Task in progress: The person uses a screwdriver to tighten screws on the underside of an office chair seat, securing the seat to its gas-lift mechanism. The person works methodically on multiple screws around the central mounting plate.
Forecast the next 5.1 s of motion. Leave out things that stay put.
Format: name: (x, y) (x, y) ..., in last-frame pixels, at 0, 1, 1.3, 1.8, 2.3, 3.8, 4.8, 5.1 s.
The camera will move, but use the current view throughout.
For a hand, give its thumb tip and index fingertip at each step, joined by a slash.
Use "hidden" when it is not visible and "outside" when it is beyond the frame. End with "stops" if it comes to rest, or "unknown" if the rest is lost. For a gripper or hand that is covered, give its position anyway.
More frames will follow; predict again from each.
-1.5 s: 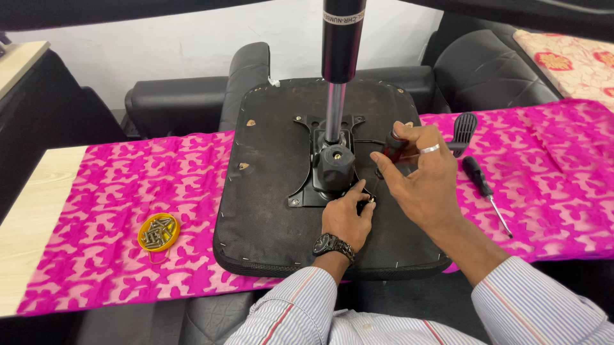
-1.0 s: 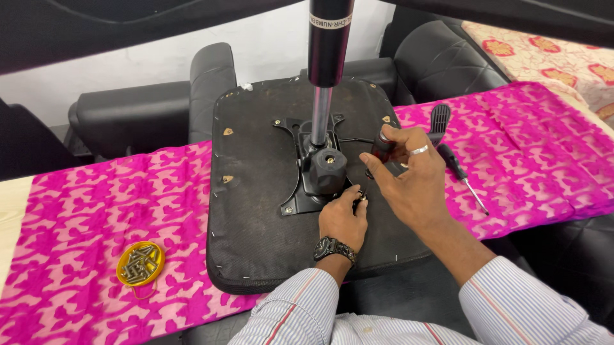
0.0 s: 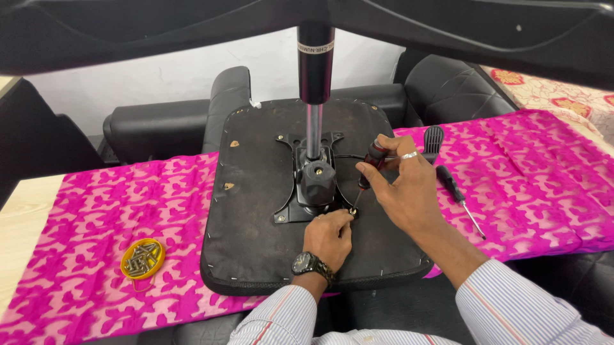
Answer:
red and black screwdriver: (369, 171) (363, 170) (356, 166) (358, 168) (368, 167) (362, 173) (366, 170) (367, 171)
left hand: (347, 222)/(352, 213) (361, 239)/(351, 217) (360, 237)/(350, 214) (358, 238)/(351, 219) (355, 233)/(353, 212) (357, 240)/(347, 218) stops
right hand: (364, 168)/(384, 140) (362, 170)/(380, 140) (353, 167)/(367, 136) (353, 168)/(369, 139) (370, 165)/(386, 133) (354, 169)/(377, 145) (365, 167)/(387, 142) (363, 169)/(387, 140)

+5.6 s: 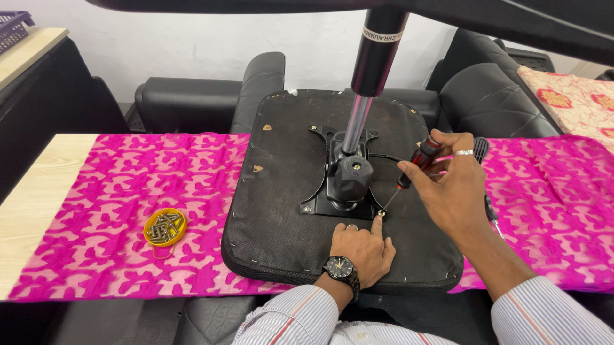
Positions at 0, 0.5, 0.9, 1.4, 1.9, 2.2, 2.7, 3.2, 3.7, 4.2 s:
red and black screwdriver: (413, 170) (406, 169) (409, 169) (413, 170) (411, 169) (415, 169) (410, 169) (404, 168) (406, 169) (393, 166)
right hand: (408, 167)/(439, 141) (398, 166)/(425, 137) (405, 164)/(434, 137) (410, 162)/(437, 134) (408, 164)/(434, 135) (411, 164)/(441, 137) (408, 165)/(435, 137) (396, 164)/(419, 137) (394, 160)/(424, 139) (380, 155)/(399, 134)

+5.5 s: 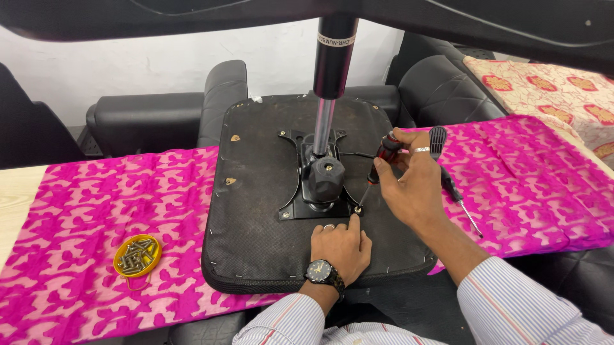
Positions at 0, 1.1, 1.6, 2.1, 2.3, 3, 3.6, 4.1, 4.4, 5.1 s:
right hand: (377, 160)/(397, 131) (367, 157)/(384, 130) (366, 157)/(382, 132) (358, 157)/(377, 133) (366, 156)/(386, 130) (363, 166)/(379, 136) (367, 159)/(388, 140) (374, 165)/(394, 138) (374, 166)/(398, 143) (382, 165)/(406, 141)

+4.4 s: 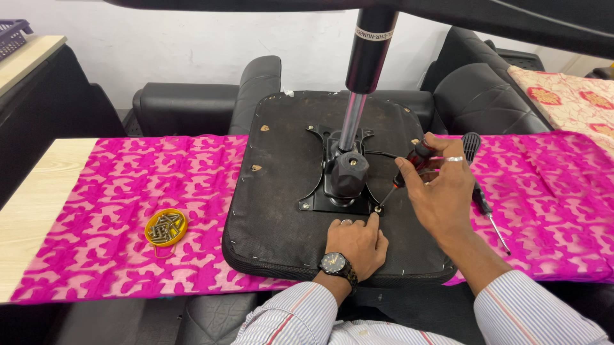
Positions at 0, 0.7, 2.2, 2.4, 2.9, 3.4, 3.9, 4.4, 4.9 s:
left hand: (379, 234)/(372, 223) (378, 234)/(372, 211) (378, 234)/(370, 212) (379, 232)/(374, 218) (377, 235)/(373, 216) (377, 234)/(371, 219) stops
right hand: (403, 164)/(430, 142) (411, 164)/(438, 141) (389, 154)/(407, 133) (382, 160)/(407, 142) (389, 157)/(417, 135) (398, 165)/(428, 138) (397, 158)/(423, 131) (393, 158)/(418, 137) (393, 159)/(419, 143)

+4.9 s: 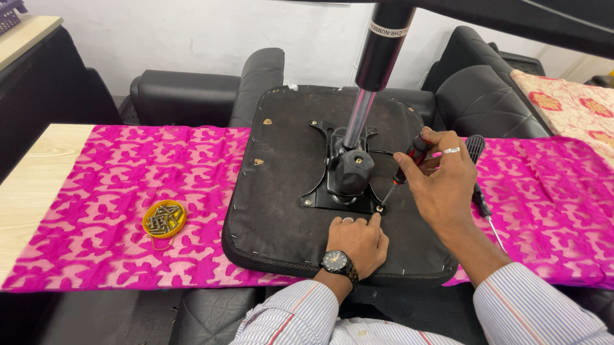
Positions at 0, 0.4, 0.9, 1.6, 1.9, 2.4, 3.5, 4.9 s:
left hand: (380, 234)/(373, 220) (380, 232)/(374, 220) (379, 233)/(374, 219) (379, 233)/(373, 224) (380, 233)/(374, 223) (379, 233)/(374, 223) (380, 234)/(373, 219) (380, 235)/(381, 209)
right hand: (400, 158)/(428, 142) (396, 162)/(420, 140) (400, 157)/(425, 135) (396, 159)/(425, 137) (393, 162)/(419, 145) (402, 155)/(427, 130) (395, 159)/(423, 138) (399, 156)/(422, 137)

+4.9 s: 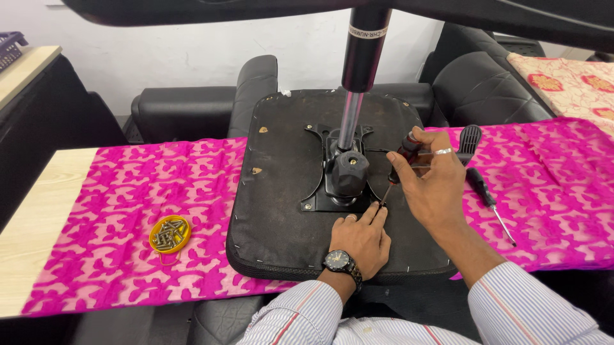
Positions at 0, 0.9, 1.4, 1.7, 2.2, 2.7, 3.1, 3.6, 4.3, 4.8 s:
red and black screwdriver: (400, 165) (400, 164) (404, 166) (405, 165) (408, 168) (404, 167) (405, 169) (401, 168) (405, 171) (422, 207)
left hand: (382, 234)/(381, 208) (383, 233)/(382, 207) (382, 234)/(382, 208) (383, 233)/(383, 209) (383, 234)/(383, 210) (383, 234)/(383, 210) (384, 233)/(383, 210) (383, 234)/(383, 210) (383, 235)/(382, 214) (368, 210)/(377, 209)
right hand: (392, 156)/(414, 134) (391, 157)/(414, 133) (397, 157)/(423, 133) (400, 158)/(423, 129) (400, 160)/(426, 134) (400, 158)/(418, 135) (398, 159)/(422, 138) (394, 159)/(415, 137) (405, 158)/(431, 138) (435, 176)/(452, 165)

